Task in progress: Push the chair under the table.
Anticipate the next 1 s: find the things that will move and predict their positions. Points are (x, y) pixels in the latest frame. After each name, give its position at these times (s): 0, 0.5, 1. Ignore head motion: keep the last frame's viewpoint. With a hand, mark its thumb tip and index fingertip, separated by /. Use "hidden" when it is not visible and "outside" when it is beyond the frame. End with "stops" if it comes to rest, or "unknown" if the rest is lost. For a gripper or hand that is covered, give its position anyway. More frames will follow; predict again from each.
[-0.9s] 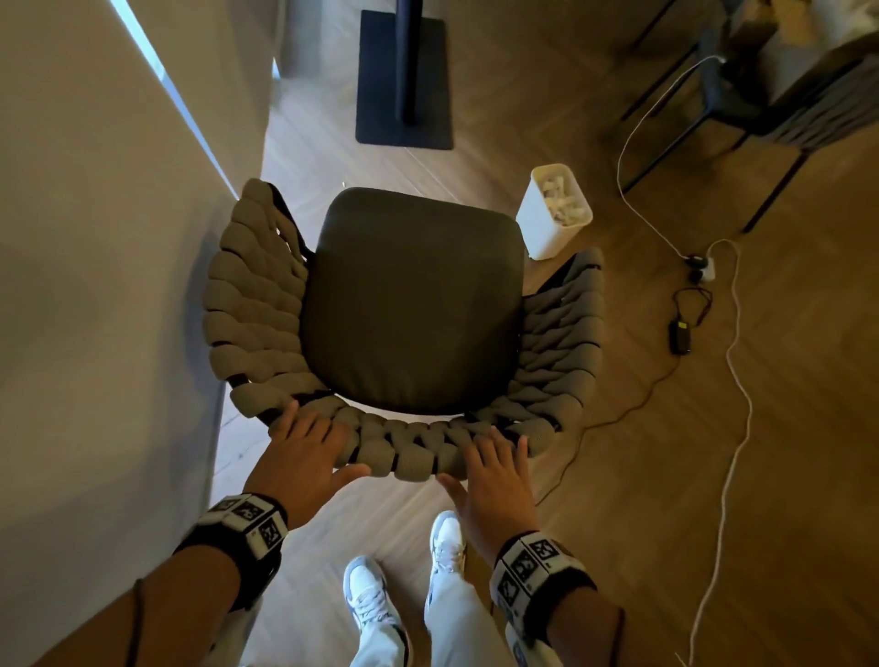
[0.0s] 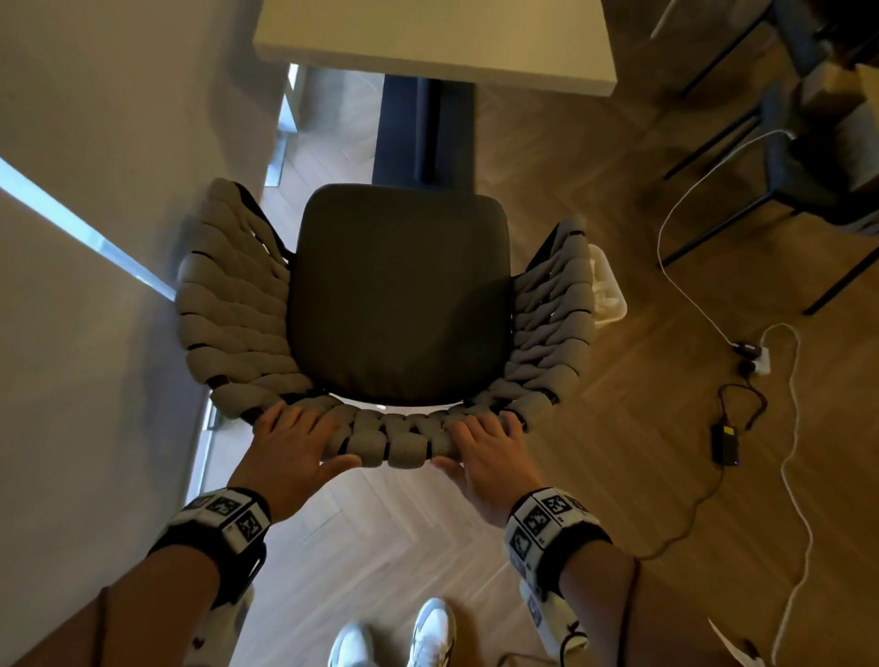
gray woven-back armchair: (394, 327) (401, 210) (422, 134)
left hand: (358, 453)/(342, 426) (378, 310)/(363, 301) (402, 206)/(381, 214)
right hand: (433, 459)/(444, 433) (443, 313)/(451, 299) (460, 219)/(465, 214)

